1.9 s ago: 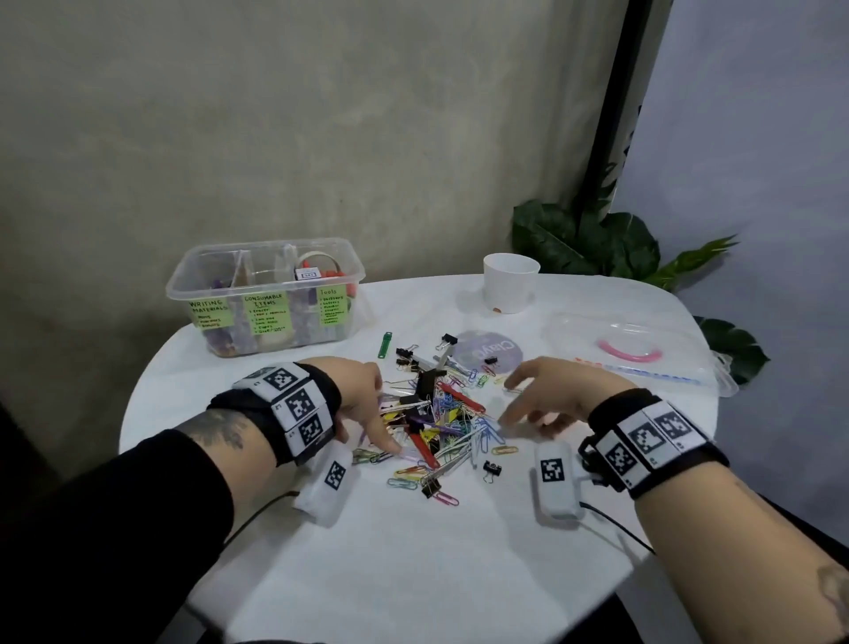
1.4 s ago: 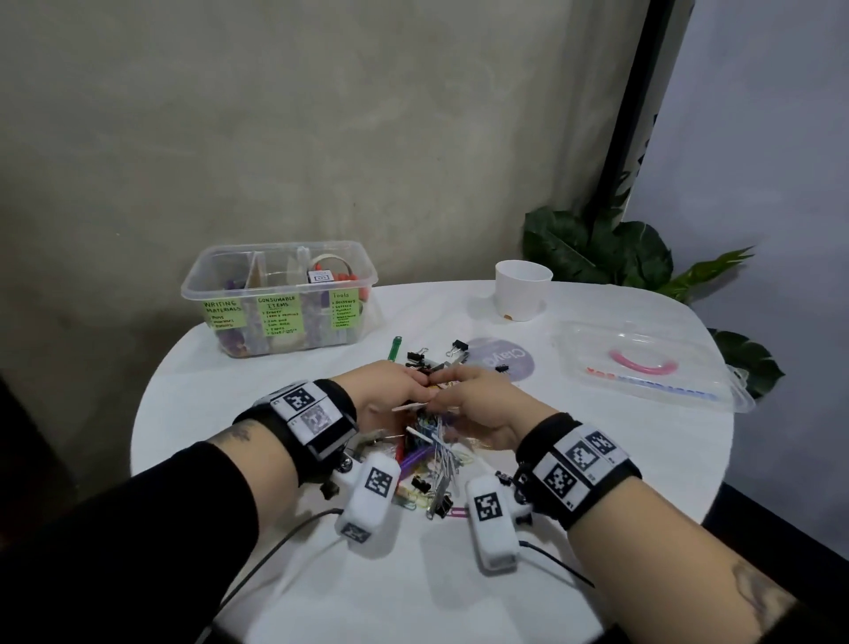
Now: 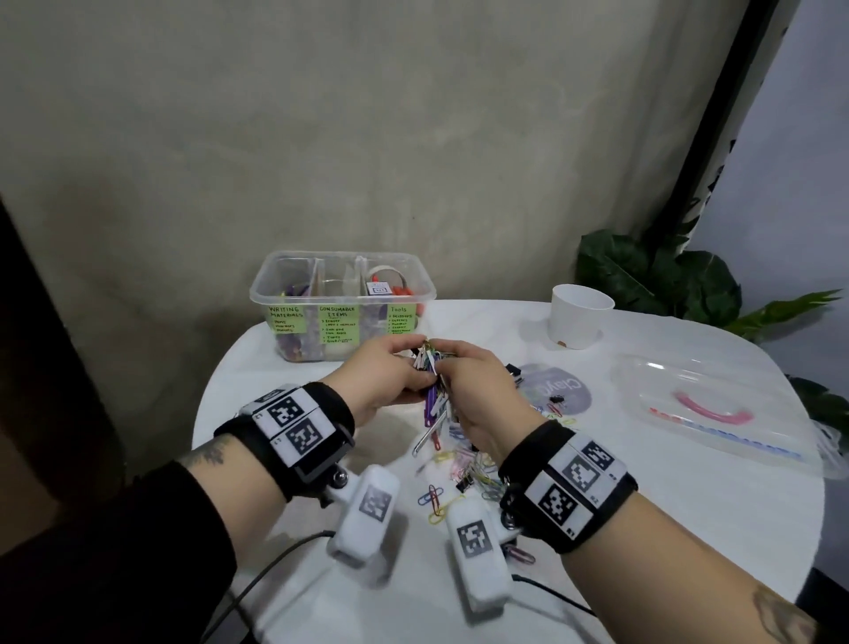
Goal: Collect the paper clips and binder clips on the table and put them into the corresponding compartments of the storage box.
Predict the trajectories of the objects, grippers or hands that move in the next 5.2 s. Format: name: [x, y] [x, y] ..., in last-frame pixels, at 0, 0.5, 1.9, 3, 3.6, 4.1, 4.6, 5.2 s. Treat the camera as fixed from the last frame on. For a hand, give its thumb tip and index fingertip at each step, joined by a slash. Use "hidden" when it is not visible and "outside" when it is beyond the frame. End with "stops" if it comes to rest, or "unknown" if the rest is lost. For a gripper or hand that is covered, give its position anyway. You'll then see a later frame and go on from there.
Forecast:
bunch of paper clips and binder clips: [430, 376] [349, 231] hidden hidden hidden hidden hidden hidden
bunch of paper clips and binder clips: hidden hidden [471, 418] [464, 411] [362, 255] [343, 277] hidden hidden
left hand: [427, 384]/[427, 341] [347, 243]/[346, 203] [388, 469]/[384, 447] [463, 409]/[463, 415] [367, 251]/[362, 252] [336, 253]/[338, 262] [391, 305]/[385, 314] [486, 425]/[478, 414]
right hand: [441, 374]/[424, 349] [361, 238]/[346, 212] [454, 413]/[434, 396] [471, 432]/[453, 406] [353, 267]/[348, 251] [342, 239]/[344, 254] [438, 282]/[436, 280] [494, 410]/[471, 416]

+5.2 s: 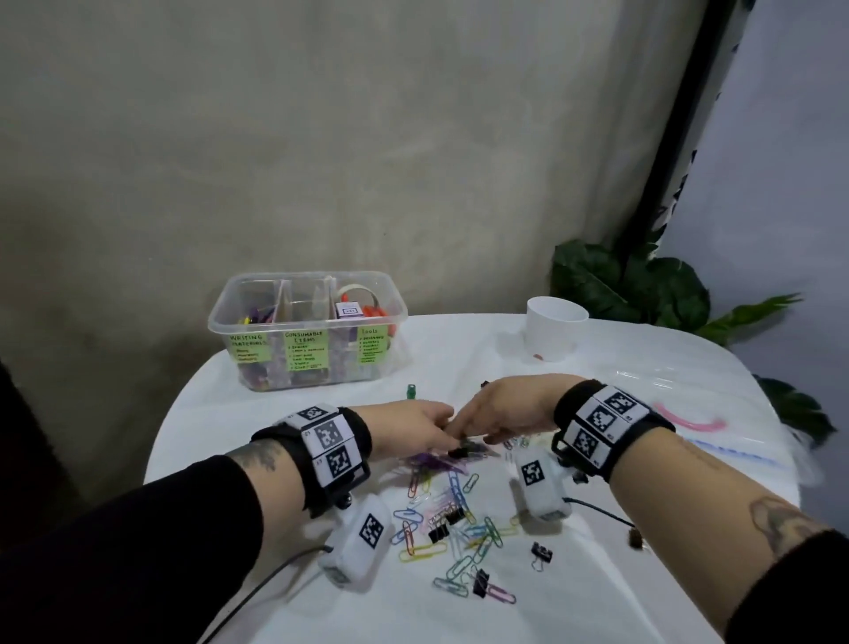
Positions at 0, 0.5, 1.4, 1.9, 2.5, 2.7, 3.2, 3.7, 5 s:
bunch of paper clips and binder clips: [448, 511] [448, 511] [497, 480] [444, 420] [327, 273] [315, 273] hidden hidden hidden
small bunch of mixed clips: hidden hidden hidden hidden [459, 462] [459, 462] [459, 462] [459, 462] [478, 472]
left hand: [462, 452]/[455, 439] [466, 429]/[458, 421] [500, 537]/[486, 470] [441, 440]/[444, 431] [324, 287]/[321, 274] [304, 288]/[308, 280] [317, 285]/[321, 282] [409, 404]/[416, 374] [487, 476]/[455, 461]
right hand: [470, 435]/[447, 442] [488, 424]/[488, 436] [529, 564]/[527, 505] [455, 455]/[444, 435] [322, 303]/[310, 281] [321, 298]/[308, 282] [340, 289]/[331, 286] [441, 406]/[424, 401] [559, 437]/[561, 435]

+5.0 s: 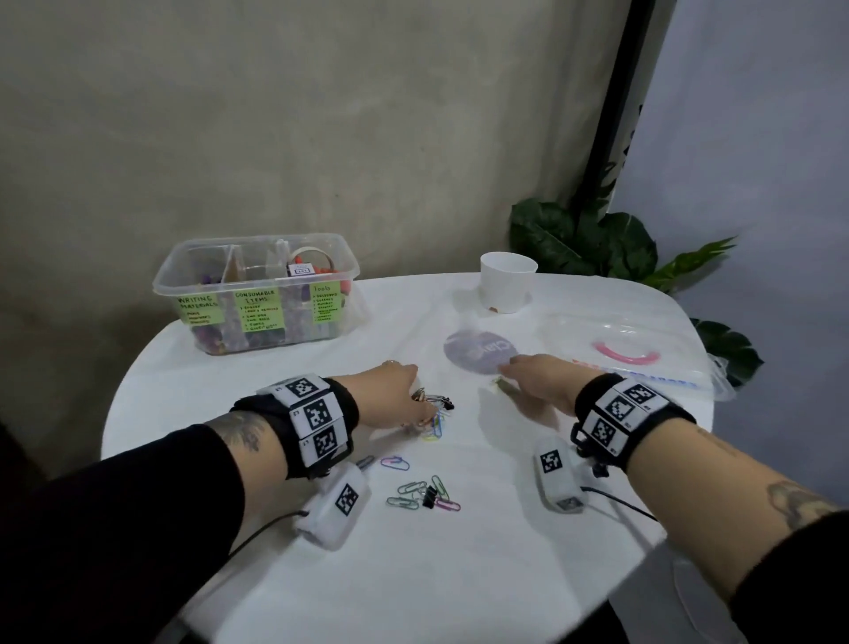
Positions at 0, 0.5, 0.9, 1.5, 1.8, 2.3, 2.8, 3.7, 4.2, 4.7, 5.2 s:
small bunch of mixed clips: [430, 410] [429, 426] [421, 442] [422, 431] [421, 438] [398, 418] [286, 283] hidden hidden hidden hidden
few pink and blue paper clips: hidden hidden hidden hidden hidden [387, 468] [387, 468] [387, 468] [387, 468] [403, 444] [405, 448]
left hand: [436, 411]/[408, 402] [405, 489]/[400, 398] [412, 501]/[393, 431] [425, 489]/[408, 415] [414, 478]/[405, 416] [402, 456]/[398, 417] [294, 308]/[294, 285] [275, 265]/[274, 259] [390, 487]/[388, 422] [398, 454]/[395, 435] [393, 461]/[388, 459]
right hand: [504, 375]/[508, 374] [449, 448]/[457, 402] [423, 517]/[439, 446] [431, 416]/[412, 409] [460, 462]/[454, 410] [411, 442]/[398, 420] [297, 301]/[285, 282] [291, 263]/[277, 251] [427, 447]/[392, 413] [443, 452]/[431, 432] [453, 448]/[446, 444]

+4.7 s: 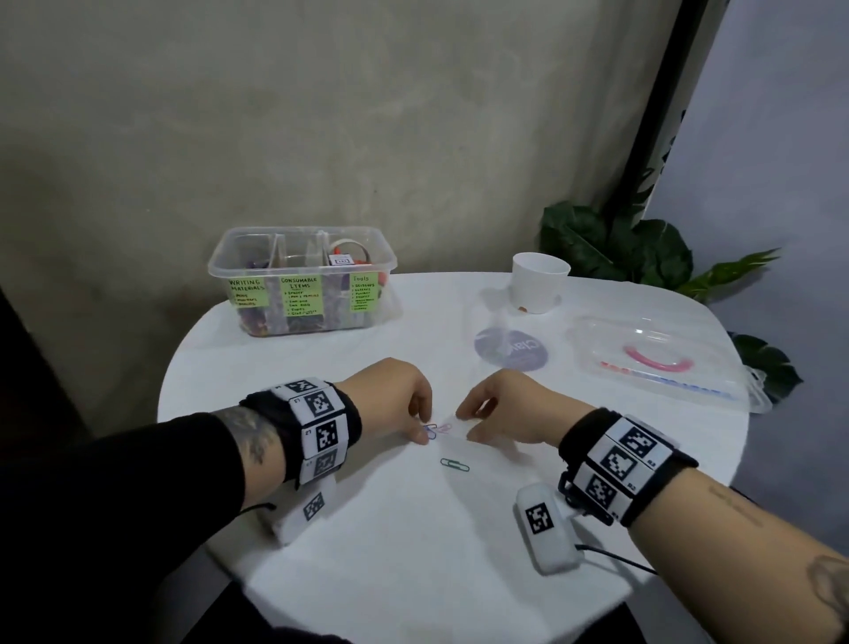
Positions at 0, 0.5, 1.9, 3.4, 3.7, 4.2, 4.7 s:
few pink and blue paper clips: [435, 430] [437, 434] [438, 404] [406, 392] hidden hidden hidden
green paper clip: [455, 465] [455, 465] [455, 465] [410, 373] hidden hidden hidden
left hand: [430, 439]/[427, 421] [425, 446]/[420, 443] [437, 360]/[463, 399] [418, 361]/[429, 377] [373, 340]/[370, 345] [300, 222]/[308, 226] [390, 232]/[391, 244]
right hand: [473, 441]/[461, 421] [482, 437]/[475, 434] [441, 387]/[449, 386] [414, 371]/[417, 370] [392, 307]/[380, 301] [366, 295]/[349, 254] [396, 281]/[390, 257]

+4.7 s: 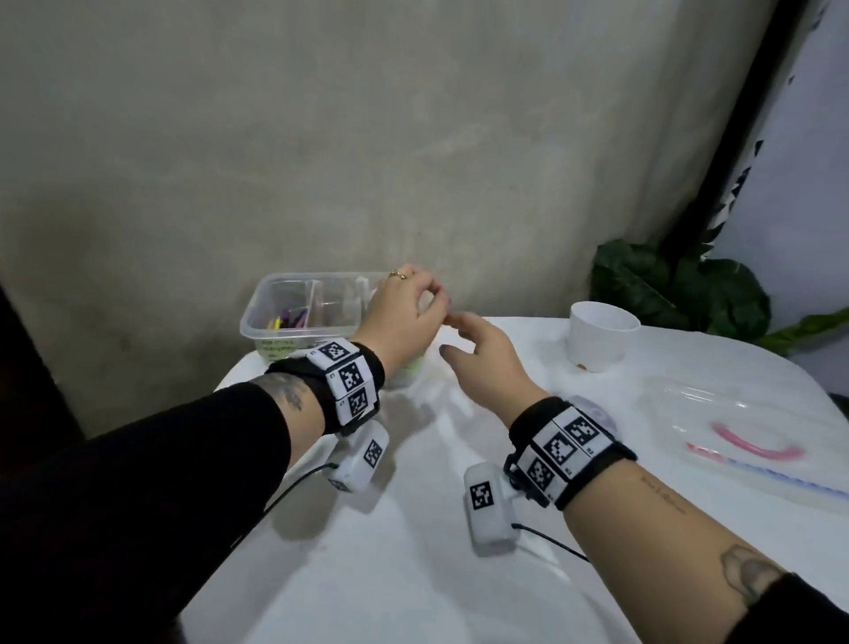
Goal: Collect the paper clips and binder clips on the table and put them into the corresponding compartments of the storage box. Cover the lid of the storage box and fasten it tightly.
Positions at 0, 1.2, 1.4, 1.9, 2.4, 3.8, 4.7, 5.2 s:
clear lid with pink handle: [756, 441] [739, 412] [709, 319] [516, 301] [371, 283] [353, 297] stops
left hand: [444, 293]/[443, 305] [685, 413]/[670, 405] [626, 345]/[638, 318] [439, 260]/[461, 272] [334, 305]/[344, 288] [260, 298]/[261, 282] unknown
right hand: [447, 347]/[441, 317] outside outside [646, 328]/[636, 324] [421, 315]/[465, 295] [411, 295]/[427, 305] [315, 334]/[363, 305] [323, 342]/[366, 311]

